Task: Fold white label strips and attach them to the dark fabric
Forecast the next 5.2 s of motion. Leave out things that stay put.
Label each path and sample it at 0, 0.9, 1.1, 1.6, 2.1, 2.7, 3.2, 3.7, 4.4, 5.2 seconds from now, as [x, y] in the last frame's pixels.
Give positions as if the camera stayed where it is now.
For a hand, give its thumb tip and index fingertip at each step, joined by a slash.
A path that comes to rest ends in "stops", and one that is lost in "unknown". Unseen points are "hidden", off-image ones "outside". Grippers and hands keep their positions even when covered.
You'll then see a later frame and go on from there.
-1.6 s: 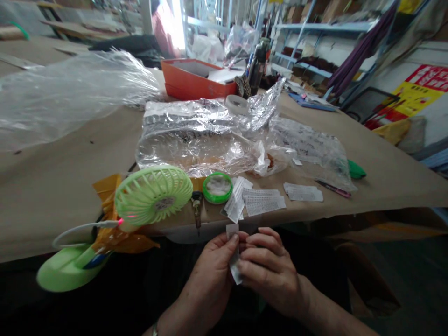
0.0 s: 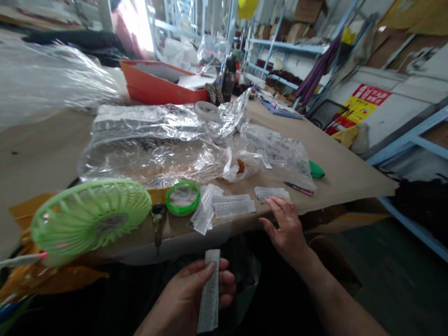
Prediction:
white label strips: [209, 290] [200, 296] [198, 297] [197, 300] [201, 313] [187, 312] [167, 311] [154, 280] [159, 267] [161, 277]
left hand: [223, 265]/[226, 265] [214, 271]/[215, 269] [207, 272]/[208, 273] [207, 272]/[215, 275] [214, 282]/[219, 298] [202, 279]/[209, 286] [181, 285]/[186, 306] [155, 282]/[166, 278] [154, 270]/[164, 271] [157, 279]/[165, 279]
right hand: [260, 222]/[262, 204] [206, 303]/[197, 315] [205, 301]/[198, 313] [217, 300]/[208, 279] [214, 295]/[200, 283] [198, 286]/[190, 267] [173, 281]/[177, 286] [163, 272]/[164, 279] [164, 263]/[164, 268] [180, 271]/[178, 279]

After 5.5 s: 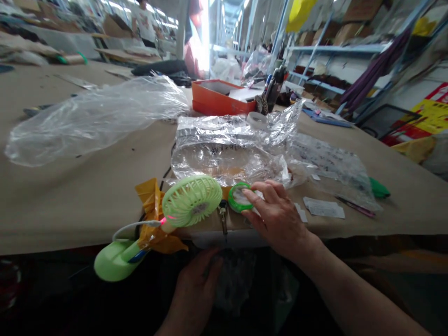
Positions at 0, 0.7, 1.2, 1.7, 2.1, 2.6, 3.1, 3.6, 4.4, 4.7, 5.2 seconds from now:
white label strips: hidden hidden [267, 253] [265, 271] [269, 275] [273, 281] [268, 288] [271, 288] [257, 289] [256, 291] [264, 311]
left hand: [222, 261]/[225, 253] [248, 268]/[252, 273] [267, 238]/[276, 241] [272, 253]/[273, 255] [274, 259]/[281, 261] [285, 267]/[284, 266] [279, 269]/[277, 272] [278, 268]/[280, 269] [267, 272]/[271, 271] [264, 271]/[270, 273] [273, 289]/[280, 303]
right hand: [246, 211]/[241, 199] [269, 231]/[262, 230] [279, 271]/[272, 276] [289, 229]/[283, 223] [292, 248]/[287, 252] [280, 291]/[275, 291] [322, 228]/[317, 214] [286, 281]/[280, 283] [262, 298]/[260, 310] [275, 293]/[268, 286] [277, 299]/[258, 282]

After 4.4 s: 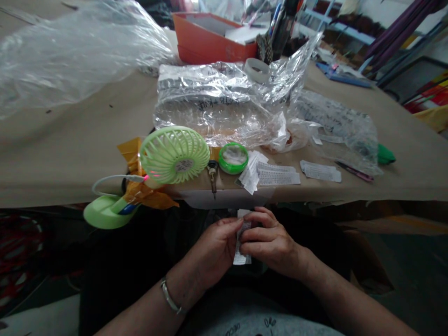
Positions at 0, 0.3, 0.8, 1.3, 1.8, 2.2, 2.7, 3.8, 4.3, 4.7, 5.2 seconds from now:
white label strips: [242, 238] [241, 240] [246, 254] [238, 247] [231, 243] [220, 219] [215, 210] [214, 213] hidden hidden hidden
white label strips: hidden hidden hidden hidden hidden hidden hidden hidden hidden [245, 213] [245, 224]
left hand: [252, 225]/[256, 224] [250, 224]/[256, 226] [256, 238]/[262, 249] [250, 231]/[254, 242] [241, 225]/[246, 235] [229, 223]/[235, 233] [211, 211]/[218, 215] [211, 216]/[216, 216] [225, 221]/[229, 220] [250, 200]/[253, 205] [253, 208]/[256, 211]
right hand: [247, 245]/[244, 254] [258, 241]/[252, 235] [259, 245]/[243, 233] [247, 233]/[239, 214] [240, 219]/[240, 219] [225, 216]/[228, 220] [220, 207]/[221, 212] [245, 213]/[245, 215] [258, 194]/[248, 189] [252, 231]/[245, 232] [278, 189]/[272, 184]

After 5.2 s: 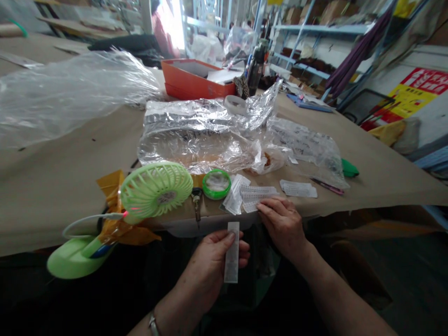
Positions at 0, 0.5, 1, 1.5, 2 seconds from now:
white label strips: [232, 252] [240, 252] [239, 258] [240, 260] [235, 257]
left hand: [238, 234]/[242, 237] [251, 236]/[254, 236] [251, 239]/[251, 243] [252, 240]/[251, 245] [244, 240]/[245, 240]
right hand: [261, 211]/[256, 207] [246, 255]/[242, 260] [279, 219]/[278, 203] [301, 208]/[295, 202] [236, 265]/[228, 269]

